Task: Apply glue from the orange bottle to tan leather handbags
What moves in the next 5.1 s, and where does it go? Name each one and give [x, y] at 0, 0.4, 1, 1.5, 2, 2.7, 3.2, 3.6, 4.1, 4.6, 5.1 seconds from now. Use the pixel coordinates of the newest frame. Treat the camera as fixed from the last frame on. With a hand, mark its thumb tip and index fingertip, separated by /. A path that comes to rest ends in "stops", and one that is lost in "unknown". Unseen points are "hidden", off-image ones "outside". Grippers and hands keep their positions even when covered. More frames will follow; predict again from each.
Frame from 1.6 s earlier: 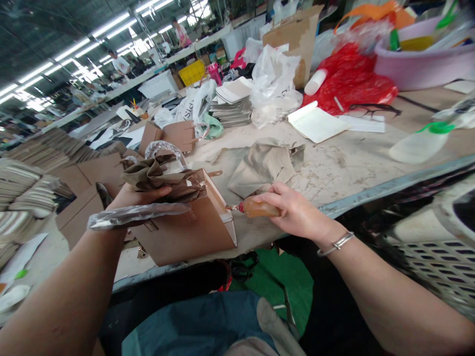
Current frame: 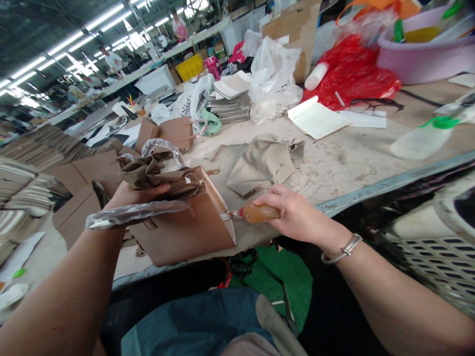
orange glue bottle: [258, 213] [254, 210] [257, 214] [257, 213] [257, 212] [262, 217] [261, 215] [262, 220] [267, 219] [267, 229] [263, 214]
tan leather handbag with olive lining and wrapped handles: hidden [176, 211] [171, 228] [169, 243] [173, 245] [177, 240] [173, 244] stops
right hand: [268, 214]/[253, 208] [263, 212]/[249, 204] [270, 216]/[252, 209] [268, 217]/[254, 206] [269, 217]/[255, 207] [272, 219]/[259, 210] [270, 220]/[256, 208] [273, 224]/[259, 212] [277, 224]/[263, 215] [278, 229]/[261, 219] [273, 220]/[259, 209]

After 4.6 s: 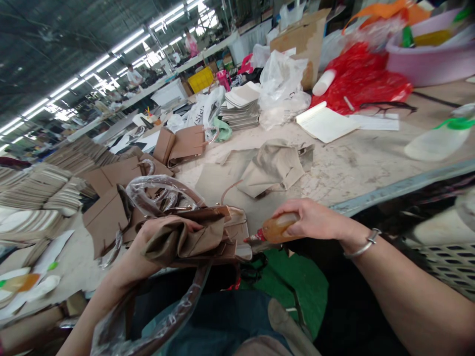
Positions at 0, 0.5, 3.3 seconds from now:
orange glue bottle: [279, 228] [274, 214] [280, 204]
right hand: [289, 228]/[272, 219] [284, 220]/[270, 209] [287, 212]/[276, 197]

